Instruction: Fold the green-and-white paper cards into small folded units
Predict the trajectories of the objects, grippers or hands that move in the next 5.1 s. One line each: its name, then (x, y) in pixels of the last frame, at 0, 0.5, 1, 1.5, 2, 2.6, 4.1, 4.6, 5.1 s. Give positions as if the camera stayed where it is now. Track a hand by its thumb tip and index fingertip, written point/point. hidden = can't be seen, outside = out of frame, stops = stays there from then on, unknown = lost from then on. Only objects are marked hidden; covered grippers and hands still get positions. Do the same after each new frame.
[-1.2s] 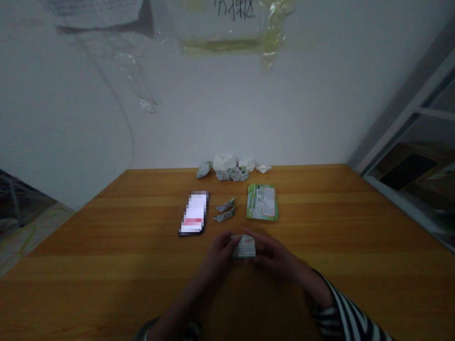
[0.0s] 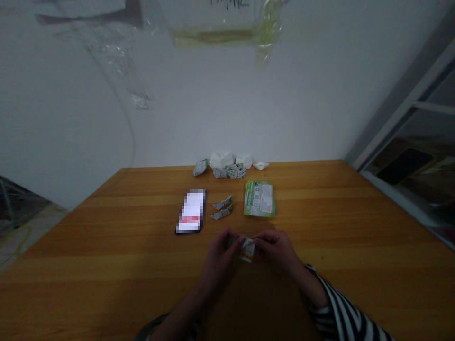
folded green-and-white paper card: (247, 249) (248, 248) (248, 250) (249, 251) (249, 243) (247, 238) (249, 232) (250, 235) (238, 243)
left hand: (244, 238)/(240, 244) (243, 237)/(238, 243) (249, 240)/(246, 233) (247, 241)/(248, 246) (244, 237)/(246, 238) (240, 230)/(249, 234) (239, 233)/(231, 216) (234, 231)/(226, 215) (231, 226)/(228, 215)
right hand: (252, 240)/(252, 244) (254, 237)/(257, 248) (257, 239)/(259, 249) (252, 239)/(257, 252) (242, 249)/(240, 247) (255, 243)/(248, 243) (248, 235)/(256, 225) (251, 233)/(252, 221) (251, 252)/(240, 235)

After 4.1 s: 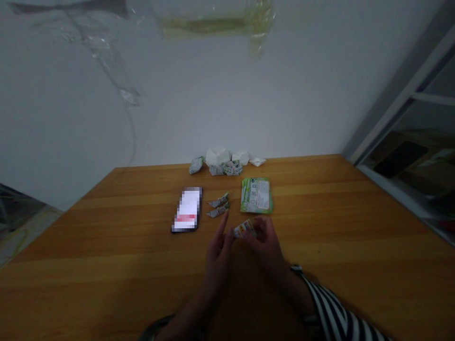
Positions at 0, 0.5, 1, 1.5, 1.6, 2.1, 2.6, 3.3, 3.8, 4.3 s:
folded green-and-white paper card: (245, 229) (246, 232) (233, 240) (240, 243) (240, 233) (245, 232) (245, 230) (243, 241) (244, 241) (239, 238)
left hand: (235, 231)/(227, 214) (229, 228)/(222, 213) (227, 224)/(224, 213) (231, 228)/(237, 222) (234, 234)/(240, 225) (239, 241)/(240, 240) (242, 233)/(242, 233) (241, 234)/(241, 237) (233, 231)/(237, 232) (236, 229)/(237, 244)
right hand: (244, 232)/(253, 221) (247, 230)/(248, 218) (246, 249)/(236, 232) (247, 241)/(246, 240) (251, 235)/(249, 234) (251, 240)/(250, 239) (247, 232)/(249, 236) (245, 237)/(248, 244) (250, 240)/(245, 238) (242, 249)/(238, 228)

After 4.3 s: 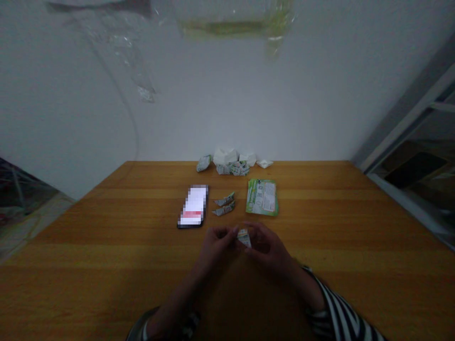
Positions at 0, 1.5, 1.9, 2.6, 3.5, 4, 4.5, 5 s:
folded green-and-white paper card: (245, 238) (256, 233) (252, 238) (252, 237) (251, 235) (253, 235) (254, 234) (249, 229)
left hand: (241, 228)/(241, 244) (255, 244)/(262, 236) (248, 240)/(253, 241) (246, 240)/(246, 222) (248, 244)/(248, 224) (247, 242)/(249, 226) (241, 239)/(248, 232) (241, 237)/(244, 229)
right hand: (247, 248)/(243, 228) (255, 234)/(249, 223) (251, 240)/(245, 224) (253, 256)/(248, 225) (253, 248)/(250, 222) (253, 247)/(248, 224) (256, 247)/(255, 237) (260, 238)/(254, 233)

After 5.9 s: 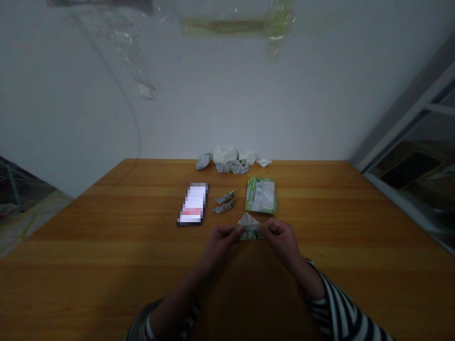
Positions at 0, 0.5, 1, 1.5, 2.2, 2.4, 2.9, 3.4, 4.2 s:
folded green-and-white paper card: (249, 227) (250, 226) (252, 226) (247, 230) (228, 219) (239, 232) (246, 232) (249, 225) (249, 225)
left hand: (245, 230)/(250, 233) (244, 227)/(245, 214) (243, 228)/(249, 228) (248, 233)/(243, 228) (232, 218)/(235, 218) (239, 224)/(243, 226) (240, 227)/(239, 218) (246, 240)/(249, 231) (241, 226)/(243, 220)
right hand: (258, 228)/(264, 234) (260, 226)/(265, 233) (262, 226)/(261, 220) (248, 236)/(246, 233) (239, 257)/(232, 230) (256, 232)/(254, 214) (255, 233)/(251, 228) (256, 239)/(255, 233) (258, 225)/(256, 222)

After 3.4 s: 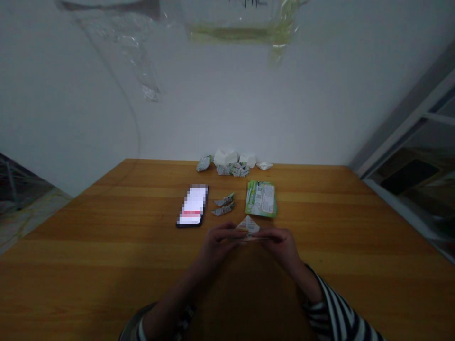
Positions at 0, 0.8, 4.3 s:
folded green-and-white paper card: (248, 228) (249, 228) (246, 251)
left hand: (245, 244)/(248, 234) (241, 229)/(243, 223) unknown
right hand: (255, 242)/(255, 236) (257, 229)/(255, 226) (250, 244)/(242, 241)

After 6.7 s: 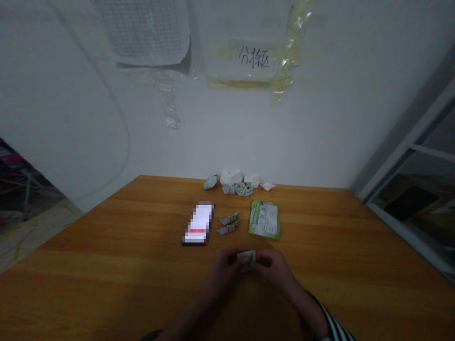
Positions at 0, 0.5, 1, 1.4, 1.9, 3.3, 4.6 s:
folded green-and-white paper card: (247, 260) (248, 269) (251, 257) (249, 260) (249, 263) (249, 262) (254, 263)
left hand: (250, 260)/(251, 254) (248, 267)/(253, 247) (248, 269)/(247, 241) (248, 264)/(246, 243) (248, 254)/(248, 245) (254, 259)/(250, 249) (257, 266)/(256, 258)
right hand: (249, 265)/(251, 268) (247, 278)/(248, 251) (247, 272)/(248, 259) (250, 270)/(245, 260) (261, 260)/(249, 252) (256, 259)/(254, 258) (260, 252)/(261, 248)

